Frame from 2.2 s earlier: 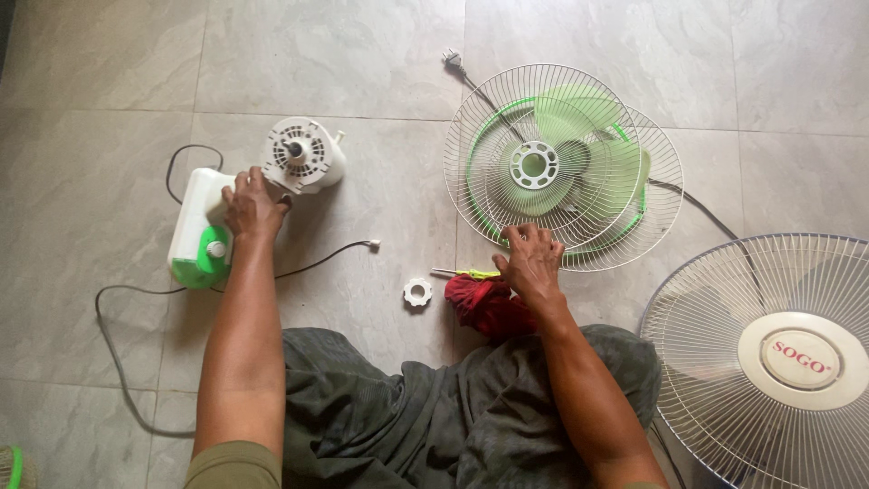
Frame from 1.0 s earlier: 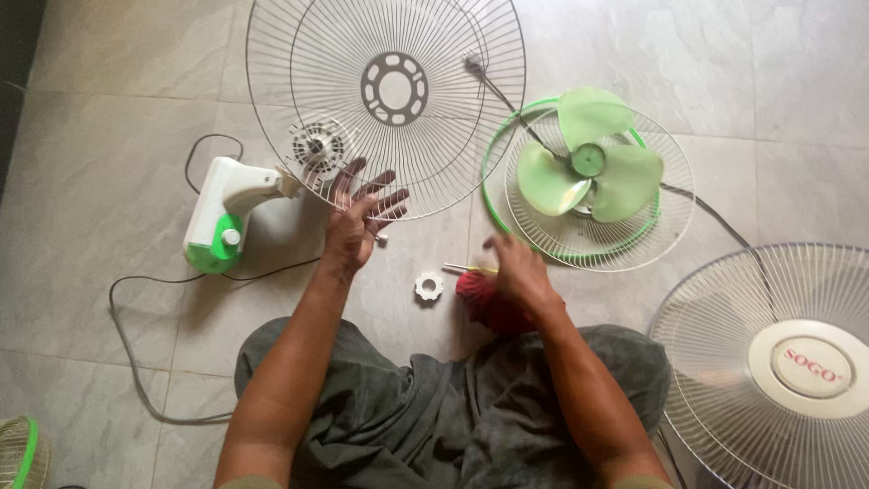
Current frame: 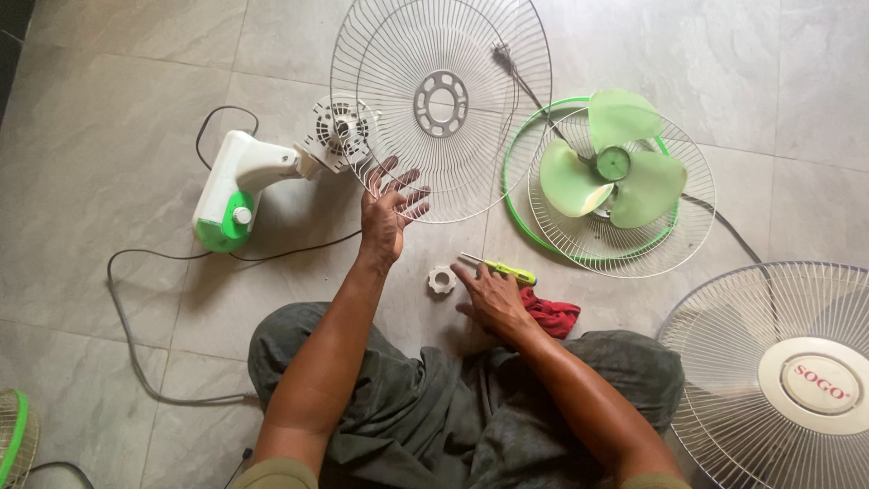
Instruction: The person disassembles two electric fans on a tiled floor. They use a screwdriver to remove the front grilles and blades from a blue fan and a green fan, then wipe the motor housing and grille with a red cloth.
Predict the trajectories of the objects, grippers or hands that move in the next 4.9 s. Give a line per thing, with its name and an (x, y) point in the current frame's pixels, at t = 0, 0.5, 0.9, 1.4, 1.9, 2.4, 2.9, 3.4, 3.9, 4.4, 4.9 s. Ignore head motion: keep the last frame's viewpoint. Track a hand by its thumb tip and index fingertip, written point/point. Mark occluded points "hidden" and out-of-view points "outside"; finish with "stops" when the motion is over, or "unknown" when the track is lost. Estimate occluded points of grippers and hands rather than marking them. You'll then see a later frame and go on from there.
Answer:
white wire rear fan grille with slotted hub: (441, 102) (456, 124) (455, 123) (454, 129) (447, 128) (500, 141) (503, 138) (483, 119) (464, 112) (496, 126) (562, 179)
red cloth: (546, 314) (503, 314) (475, 300) (499, 313) (504, 309) (467, 154) (493, 142) (458, 188) (624, 154) (621, 211) (526, 239)
left hand: (401, 198)/(393, 160) (390, 193)/(392, 163) (389, 192)/(395, 163) (389, 195)/(394, 168) (383, 188)/(384, 164) (414, 198)/(419, 166) (415, 204)/(422, 163) (406, 203)/(403, 161) (376, 193)/(378, 149) (389, 189)/(401, 156) (437, 193)/(448, 182)
right hand: (460, 313)/(455, 264) (495, 307)/(486, 294) (454, 314)/(436, 283) (478, 309)/(471, 281) (492, 326)/(470, 282) (449, 190)/(436, 171) (473, 158)/(457, 142) (441, 202)/(437, 187) (655, 145)/(685, 115) (668, 184)/(627, 150) (555, 166)/(515, 145)

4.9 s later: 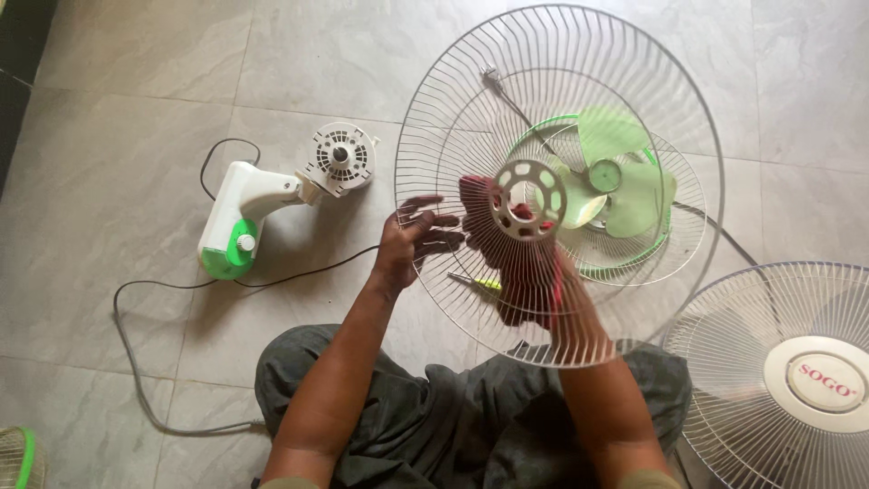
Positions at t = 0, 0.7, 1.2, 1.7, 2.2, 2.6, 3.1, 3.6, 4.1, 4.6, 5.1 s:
white wire rear fan grille with slotted hub: (546, 189) (494, 187) (531, 140) (504, 195) (496, 194) (486, 171) (456, 147) (465, 149) (463, 140) stops
red cloth: (513, 247) (625, 196) (647, 187) (487, 199) (479, 222) (598, 157) (491, 231) (515, 193) (483, 235) (477, 245) (422, 257)
left hand: (427, 208)/(437, 197) (389, 184)/(361, 166) (498, 265)/(511, 253) (410, 224)/(430, 218) (412, 222)/(429, 209) (378, 217)/(393, 219) (348, 202)/(365, 193) (369, 210)/(381, 217) (371, 207)/(380, 212) (351, 192)/(377, 192) (391, 208)/(409, 225)
right hand: (535, 176)/(498, 159) (636, 201)/(624, 140) (664, 159)/(672, 123) (437, 211)/(430, 203) (443, 223)/(431, 203) (616, 123)/(620, 104) (450, 242)/(447, 231) (482, 182)/(485, 167) (483, 192)/(490, 185) (439, 253)/(432, 249) (402, 252)/(410, 243)

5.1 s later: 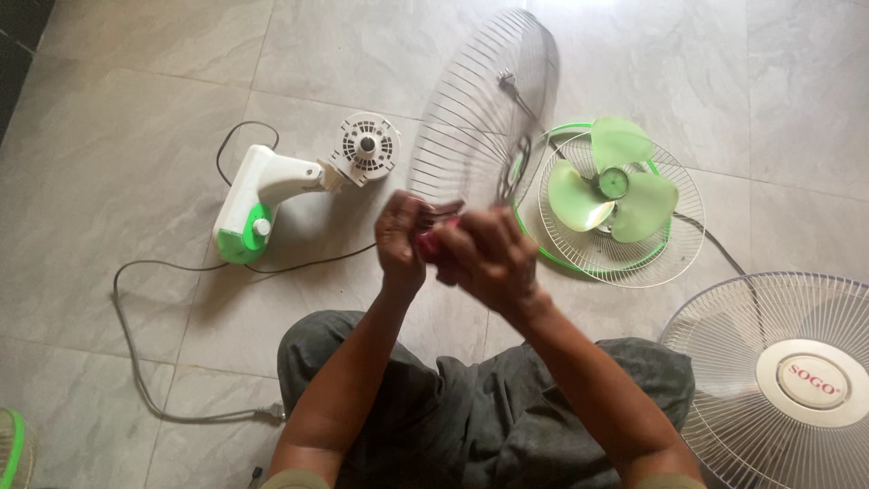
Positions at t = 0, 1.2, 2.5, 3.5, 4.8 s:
white wire rear fan grille with slotted hub: (486, 136) (443, 111) (493, 193) (480, 212) (482, 186)
red cloth: (448, 244) (476, 241) (530, 312) stops
left hand: (413, 199)/(428, 218) (317, 178)/(339, 176) (530, 278)/(546, 258) (334, 358)/(328, 356) (315, 171)/(305, 157)
right hand: (426, 240)/(437, 230) (496, 219)/(490, 217) (524, 214)/(524, 208) (527, 255)/(532, 242) (534, 247)/(538, 226)

